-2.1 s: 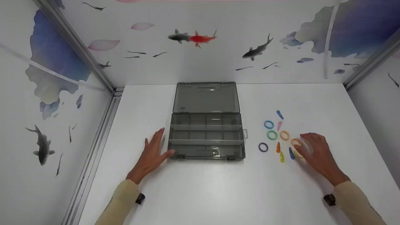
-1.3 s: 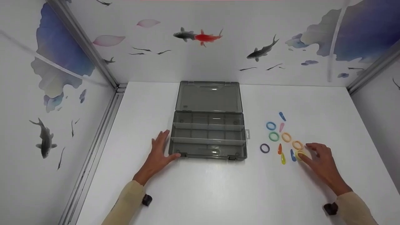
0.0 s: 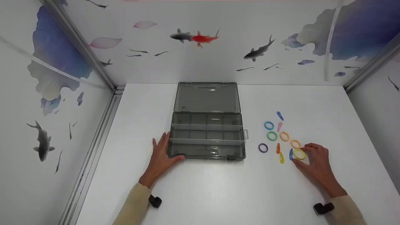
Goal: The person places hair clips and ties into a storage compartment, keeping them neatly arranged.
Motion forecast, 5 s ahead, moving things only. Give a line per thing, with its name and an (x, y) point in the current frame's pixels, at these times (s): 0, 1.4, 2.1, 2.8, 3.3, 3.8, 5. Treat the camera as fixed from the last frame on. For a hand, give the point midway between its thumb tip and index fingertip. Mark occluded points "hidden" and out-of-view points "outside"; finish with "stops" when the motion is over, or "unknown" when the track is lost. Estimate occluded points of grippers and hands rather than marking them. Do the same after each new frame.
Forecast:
yellow hair tie: (299, 154) (299, 149) (288, 135) (271, 127) (261, 122) (252, 119) (229, 117)
right hand: (299, 156) (300, 149) (288, 136) (272, 129) (262, 124) (253, 121) (232, 119)

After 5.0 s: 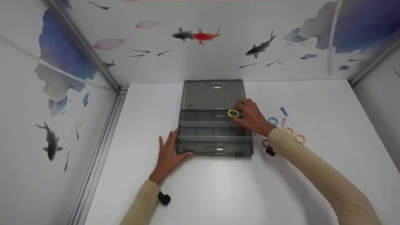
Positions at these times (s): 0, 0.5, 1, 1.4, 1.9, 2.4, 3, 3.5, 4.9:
yellow hair tie: (233, 113) (223, 113) (211, 114) (205, 115) (201, 114) (200, 120) stops
right hand: (235, 115) (225, 115) (214, 116) (208, 116) (204, 116) (203, 117) (221, 113) (237, 112) (269, 118)

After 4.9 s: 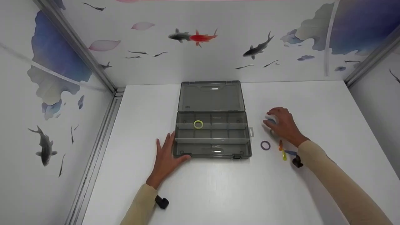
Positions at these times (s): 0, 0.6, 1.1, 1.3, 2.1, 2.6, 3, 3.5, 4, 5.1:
blue hair tie: (271, 122) (271, 122) (270, 122) (270, 122) (269, 121) (266, 117) (260, 116) (253, 116) (245, 117) (238, 121)
right hand: (267, 119) (272, 124) (273, 125) (273, 125) (272, 123) (269, 120) (263, 119) (256, 119) (248, 120) (243, 118)

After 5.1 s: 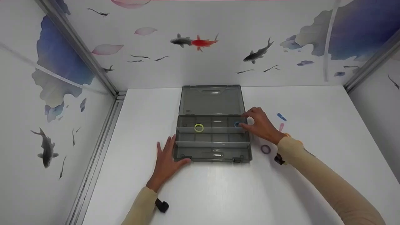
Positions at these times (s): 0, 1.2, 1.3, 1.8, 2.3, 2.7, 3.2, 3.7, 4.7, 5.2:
green hair tie: (274, 137) (274, 137) (274, 137) (274, 137) (274, 137) (274, 137) (275, 131) (267, 125) (249, 120) (241, 119)
right hand: (243, 122) (268, 131) (269, 133) (275, 138) (277, 138) (276, 138) (277, 132) (270, 128) (252, 123) (244, 122)

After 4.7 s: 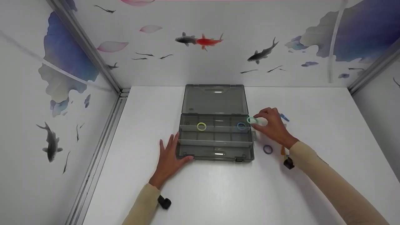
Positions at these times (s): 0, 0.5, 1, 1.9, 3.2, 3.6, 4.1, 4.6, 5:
green hair tie: (252, 120) (244, 119) (237, 119) (231, 120) (232, 127) stops
right hand: (255, 123) (247, 122) (240, 122) (234, 123) (255, 123) (270, 126) (284, 132) (289, 136) (290, 138)

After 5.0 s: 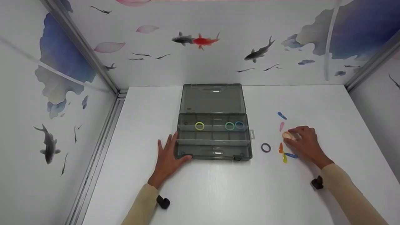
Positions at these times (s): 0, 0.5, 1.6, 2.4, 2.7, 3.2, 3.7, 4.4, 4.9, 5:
orange hair tie: (287, 136) (287, 136) (285, 135) (271, 127) (263, 125) (253, 121) (244, 118) (234, 118) (229, 119) (227, 119)
right hand: (288, 135) (288, 136) (287, 137) (272, 130) (264, 127) (255, 123) (246, 120) (237, 121) (231, 122) (229, 122)

